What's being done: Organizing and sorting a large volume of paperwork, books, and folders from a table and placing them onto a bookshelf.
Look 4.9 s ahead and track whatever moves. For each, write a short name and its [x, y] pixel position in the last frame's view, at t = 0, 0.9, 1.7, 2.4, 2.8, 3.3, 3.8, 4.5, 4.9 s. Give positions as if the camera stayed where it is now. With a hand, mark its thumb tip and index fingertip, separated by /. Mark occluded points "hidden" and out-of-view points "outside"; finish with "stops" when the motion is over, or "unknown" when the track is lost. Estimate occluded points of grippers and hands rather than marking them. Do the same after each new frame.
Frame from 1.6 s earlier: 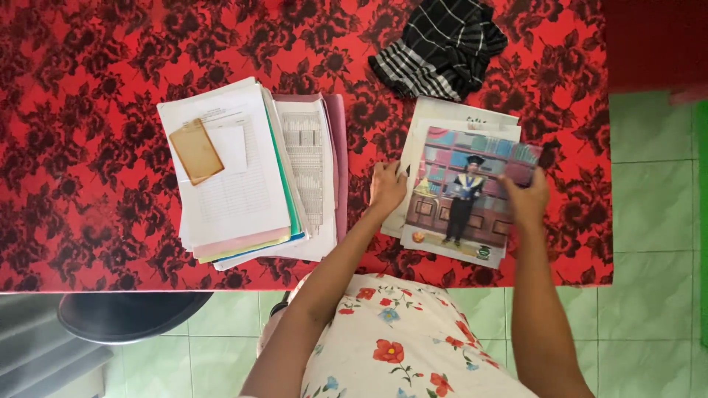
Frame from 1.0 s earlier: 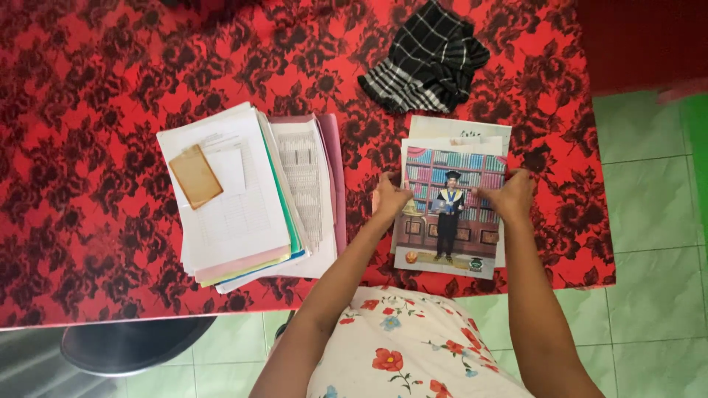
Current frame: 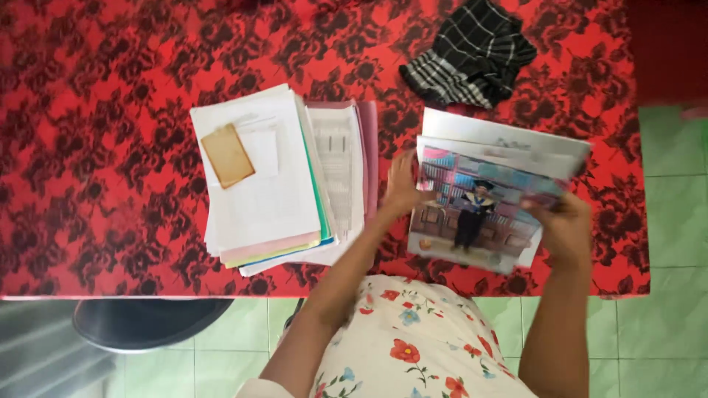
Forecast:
stack of papers with graduation photo: [485, 197] [479, 174] [480, 184] [461, 185] stops
bunch of small tan and white cards: [237, 154] [237, 154] [237, 154] [237, 154] [279, 156] [379, 113] stops
stack of forms and coloured folders: [260, 180] [260, 180] [260, 180] [260, 198] [248, 193] [251, 187] [264, 182] [241, 191] [208, 179]
left hand: [436, 191]/[421, 154] [418, 174]/[420, 167] [363, 190]/[368, 173] [300, 182]/[275, 161] [297, 193]/[255, 160] [256, 192]/[224, 162] [264, 190]/[237, 173] [260, 193]/[248, 178] [234, 188]/[241, 160]
right hand: [521, 204]/[531, 185] [487, 187]/[492, 177] [511, 214]/[518, 201] [323, 165]/[334, 143] [321, 155]/[336, 134] [370, 147]/[378, 144] [316, 150]/[340, 131] [292, 179]/[280, 147] [312, 165]/[320, 130]

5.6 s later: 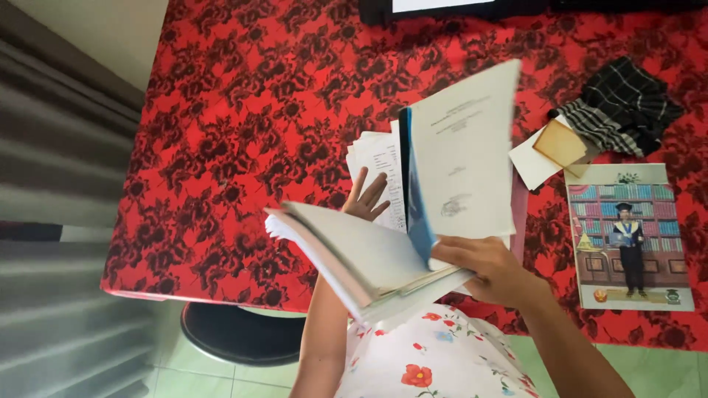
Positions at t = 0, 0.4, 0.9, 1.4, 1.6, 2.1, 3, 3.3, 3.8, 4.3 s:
stack of forms and coloured folders: [382, 249] [408, 190] [427, 193] [468, 172] [492, 185] [480, 155] [427, 147] [484, 182] [670, 252] [645, 249]
thick stack of loose white sheets: [374, 166] [374, 166] [374, 166] [374, 166] [374, 166] [374, 166] [374, 166] [374, 166] [374, 166] [388, 192]
left hand: [345, 205]/[363, 170] [363, 218]/[378, 190] [391, 197]/[378, 178] [429, 204]/[423, 179] [427, 215]/[424, 192] [404, 188]/[393, 155] [392, 202]/[377, 184] [436, 223]/[413, 201] [585, 278]/[566, 251] [447, 200]/[434, 174]
right hand: [473, 277]/[437, 255] [456, 213]/[452, 178] [450, 171]/[463, 155] [496, 180]/[503, 148] [506, 197]/[509, 159] [489, 182]/[508, 157] [444, 202]/[449, 185] [500, 229]/[503, 211] [664, 292]/[671, 280] [653, 287]/[671, 282]

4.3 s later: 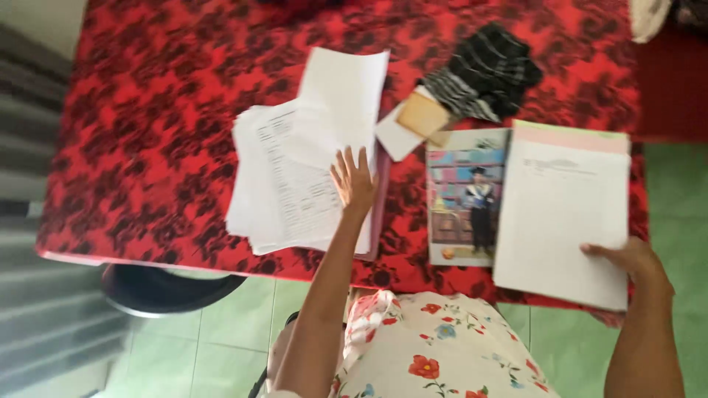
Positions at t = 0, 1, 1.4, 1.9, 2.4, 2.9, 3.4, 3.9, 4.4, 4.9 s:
stack of forms and coloured folders: [564, 216] [573, 202] stops
thick stack of loose white sheets: [301, 171] [331, 187] [308, 189] [314, 175] [310, 177] [316, 173] [316, 170] [282, 192] [341, 152] [363, 193]
left hand: [380, 175]/[365, 150] [312, 199]/[295, 183] [304, 200]/[291, 186] [295, 194]/[278, 180] [293, 198]/[280, 181] [291, 199]/[277, 179] [291, 198]/[277, 178] [274, 193]/[267, 172] [297, 175]/[297, 148] [323, 217]/[322, 205]
right hand: [577, 251]/[597, 246] [373, 173]/[400, 150] [343, 175]/[355, 143] [351, 161]/[371, 155] [336, 168]/[349, 147] [344, 165]/[361, 148] [335, 160]/[345, 147] [289, 195]/[289, 174] [382, 147]/[381, 140] [385, 223]/[391, 219]

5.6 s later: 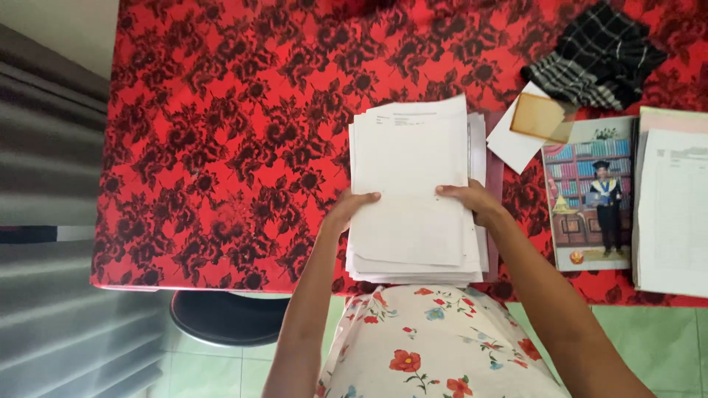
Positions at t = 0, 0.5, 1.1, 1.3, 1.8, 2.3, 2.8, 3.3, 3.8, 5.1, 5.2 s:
thick stack of loose white sheets: [412, 190] [434, 107] [430, 135] [427, 152] [401, 106] [639, 212] [614, 206] [617, 205] [664, 210] stops
pink folder with printed tables: [485, 177] [485, 177] [485, 177] [485, 177] [485, 177] [485, 177] [485, 177] [485, 177] [408, 190] [657, 202] [647, 203]
left hand: [380, 194]/[376, 188] [392, 157]/[381, 133] [388, 155]/[378, 122] [384, 158]/[371, 135] [385, 150]/[368, 131] [598, 212]/[579, 186] [571, 222]/[547, 194] [452, 194]/[434, 184] [372, 220]/[332, 195] [561, 213]/[553, 179] [551, 216]/[536, 188]
right hand: [440, 188]/[445, 188] [462, 148]/[470, 133] [476, 160]/[490, 137] [459, 167]/[474, 150] [451, 153]/[470, 122] [701, 236]/[706, 212] [664, 229]/[670, 213] [665, 226]/outside [441, 212]/[446, 212] [672, 234]/[688, 215] [663, 230]/[689, 215]

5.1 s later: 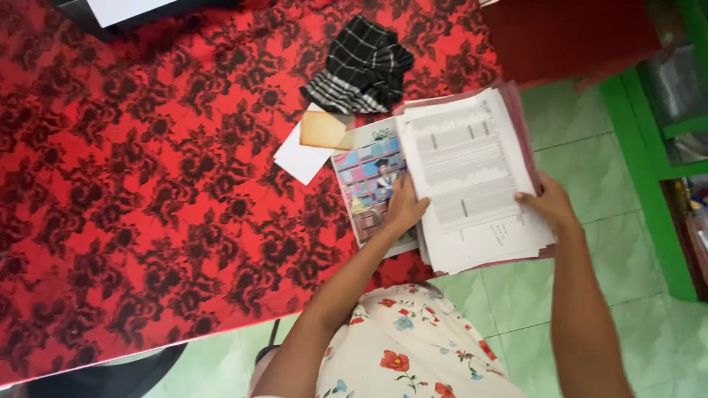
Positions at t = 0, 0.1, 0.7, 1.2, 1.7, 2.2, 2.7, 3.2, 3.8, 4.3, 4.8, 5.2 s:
thick stack of loose white sheets: [510, 175] [510, 175] [510, 175] [510, 175] [510, 175] [464, 192] [474, 184] [481, 184] [485, 179] [356, 176] [321, 85] [284, 70]
pink folder with printed tables: [473, 179] [472, 181] [465, 178] [410, 175] [266, 242] [236, 247] [236, 247] [236, 247] [236, 247] [236, 247] [236, 247] [281, 237]
left hand: [431, 199]/[418, 171] [426, 203]/[410, 180] [426, 204]/[401, 175] [359, 205]/[336, 178] [239, 261]/[209, 241] [425, 213]/[401, 199] [441, 212]/[404, 193] [445, 217]/[409, 193] [429, 220]/[402, 180] [347, 208]/[338, 188] [218, 189]/[187, 173] [250, 238]/[206, 229]
right hand: [515, 195]/[524, 175] [509, 193]/[526, 175] [517, 174]/[531, 168] [473, 186]/[484, 167] [461, 193]/[459, 178] [494, 185]/[510, 187] [495, 148]/[508, 137] [499, 155]/[503, 129] [521, 164]/[545, 147] [427, 191]/[418, 153] [367, 106]/[374, 93] [316, 201]/[318, 204]

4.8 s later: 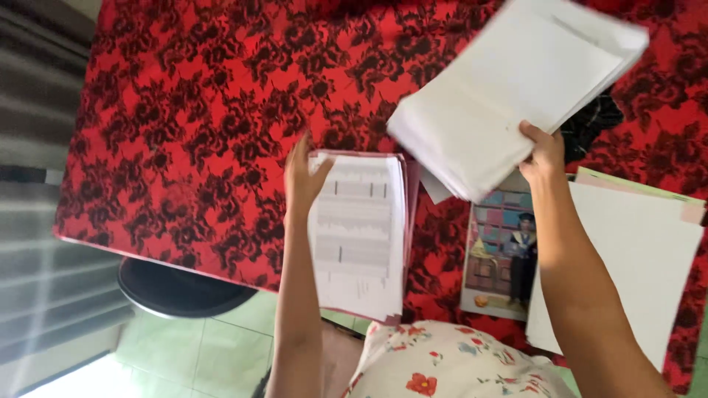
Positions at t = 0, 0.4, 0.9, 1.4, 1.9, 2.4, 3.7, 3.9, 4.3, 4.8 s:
thick stack of loose white sheets: [511, 94] [492, 70] [492, 70] [502, 49] [514, 53] [549, 45] [333, 186] [328, 193] [341, 207] [309, 121]
pink folder with printed tables: [360, 232] [358, 215] [318, 185] [345, 180] [354, 185] [355, 183] [276, 144] [272, 159] [259, 133] [239, 91]
left hand: [336, 158]/[309, 131] [336, 210]/[298, 187] [314, 200]/[291, 176] [315, 201]/[296, 179] [325, 210]/[308, 193] [329, 208]/[306, 184] [328, 203]/[302, 179] [320, 202]/[304, 180] [321, 220]/[313, 193] [306, 184]/[270, 153]
right hand: [520, 123]/[530, 109] [420, 201]/[419, 204] [406, 203]/[415, 211] [509, 103]/[503, 106] [525, 80]/[521, 80] [565, 73]/[581, 53] [381, 175]/[400, 154] [384, 165]/[401, 162] [396, 179]/[395, 185] [369, 163]/[374, 144]

